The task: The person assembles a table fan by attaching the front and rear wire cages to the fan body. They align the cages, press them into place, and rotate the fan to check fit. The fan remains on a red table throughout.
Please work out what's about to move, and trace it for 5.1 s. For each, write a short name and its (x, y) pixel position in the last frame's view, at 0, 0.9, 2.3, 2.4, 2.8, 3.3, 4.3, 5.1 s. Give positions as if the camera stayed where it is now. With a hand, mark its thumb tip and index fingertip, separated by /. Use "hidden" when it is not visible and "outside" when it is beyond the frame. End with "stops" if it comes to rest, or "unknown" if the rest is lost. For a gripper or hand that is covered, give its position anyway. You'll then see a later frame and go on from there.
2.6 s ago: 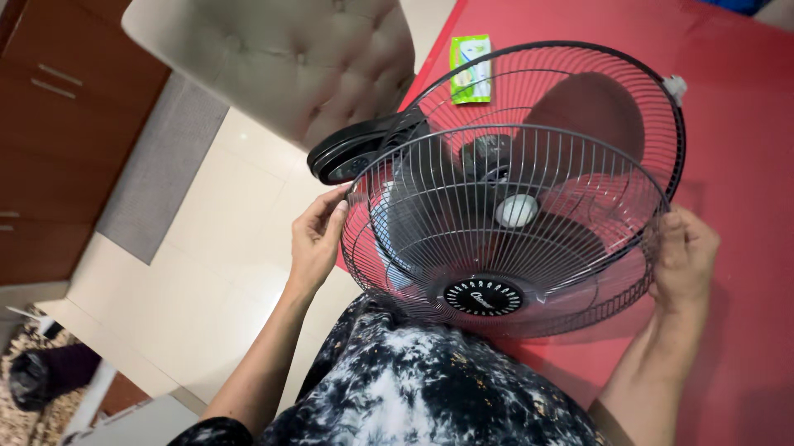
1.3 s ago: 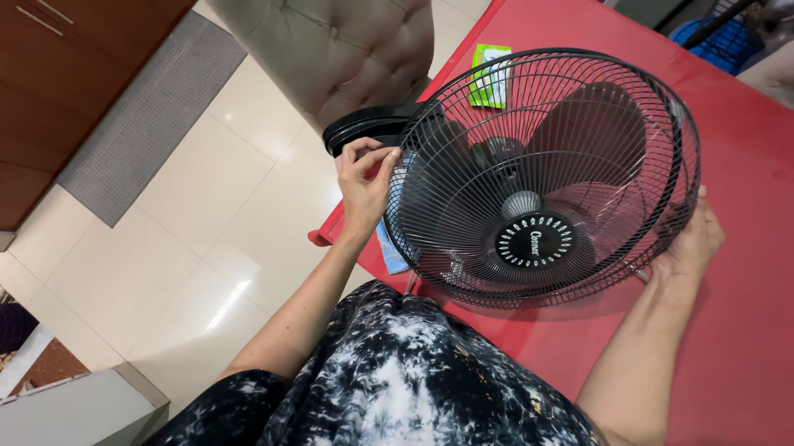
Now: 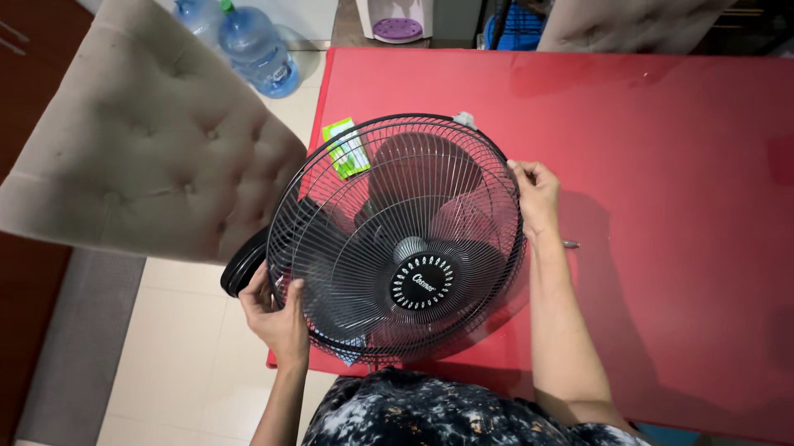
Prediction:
front wire fan cage with logo badge: (397, 245) (400, 245) (391, 230) (392, 228) (393, 229) (394, 227) (392, 225) (388, 215)
black fan body with blades and rear cage: (392, 229) (398, 229) (387, 214) (388, 212) (388, 211) (387, 212) (389, 215) (383, 205)
left hand: (298, 277)/(267, 270) (289, 278)/(253, 263) (384, 194)/(409, 101) (389, 195)/(406, 114) (390, 195)/(377, 147) (391, 184)/(377, 143) (383, 179)/(385, 121) (383, 211)/(422, 100)
right hand: (513, 164)/(512, 169) (485, 191)/(495, 146) (479, 179)/(491, 152) (482, 180)/(498, 159) (475, 182)/(490, 170) (471, 182)/(494, 164) (455, 222)/(487, 165) (453, 224)/(477, 156)

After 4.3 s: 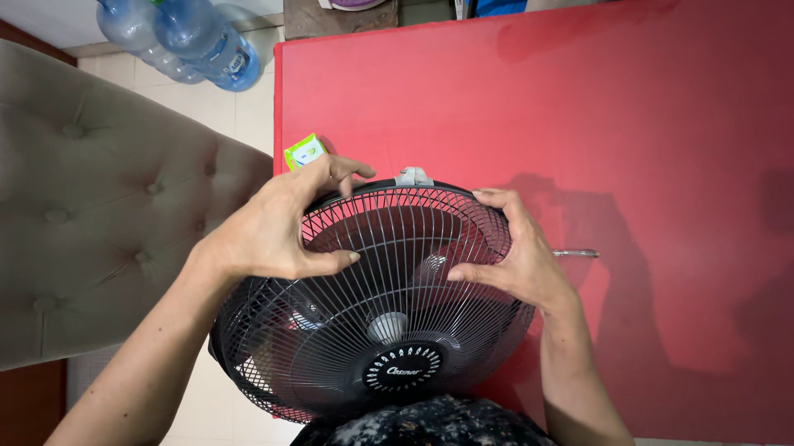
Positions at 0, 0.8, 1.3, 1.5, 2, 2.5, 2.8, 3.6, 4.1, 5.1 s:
front wire fan cage with logo badge: (377, 307) (371, 298) (368, 301) (369, 303) (381, 295) (383, 288) (389, 287) (382, 283) (383, 285) (382, 270)
black fan body with blades and rear cage: (372, 295) (363, 287) (361, 293) (361, 294) (374, 284) (377, 276) (381, 275) (377, 273) (378, 274) (377, 261)
left hand: (356, 266)/(347, 190) (363, 298)/(390, 149) (361, 301)/(402, 170) (368, 294)/(403, 170) (376, 267)/(374, 158) (290, 314)/(220, 267) (305, 302)/(239, 248) (316, 280)/(246, 214) (315, 290)/(242, 227) (315, 261)/(243, 204)
right hand: (452, 277)/(481, 199) (450, 285)/(468, 199) (447, 292)/(458, 190) (453, 279)/(482, 177) (514, 285)/(529, 260) (511, 276)/(518, 256) (512, 282)/(511, 263) (495, 292)/(499, 274) (497, 289)/(504, 276) (491, 277)/(514, 274)

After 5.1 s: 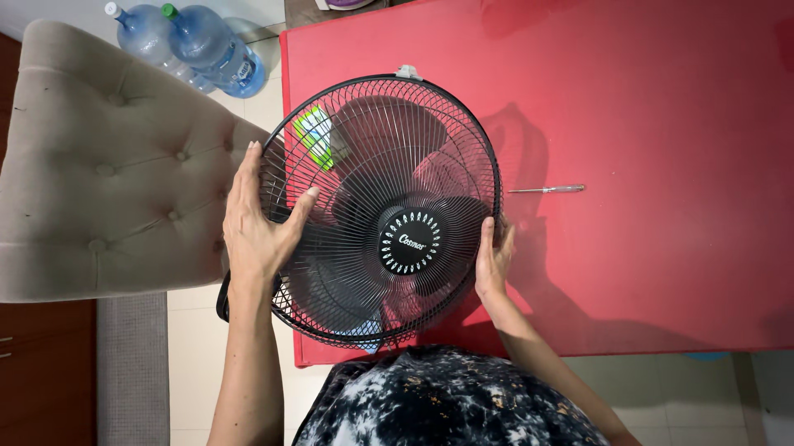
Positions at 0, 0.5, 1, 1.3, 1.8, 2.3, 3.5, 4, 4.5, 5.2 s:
left hand: (317, 192)/(251, 144) (325, 190)/(260, 141) (318, 203)/(251, 155) (310, 217)/(242, 168) (308, 222)/(240, 177) (307, 228)/(243, 184) (309, 244)/(257, 204) (329, 233)/(254, 183) (331, 214)/(247, 165) (335, 219)/(239, 169)
right hand: (488, 222)/(514, 225) (495, 217)/(502, 213) (505, 211)/(492, 231) (508, 209)/(497, 231) (515, 201)/(501, 205) (508, 166)/(503, 175) (517, 165)/(511, 153) (519, 188)/(505, 199) (513, 178)/(503, 187) (509, 172)/(508, 153)

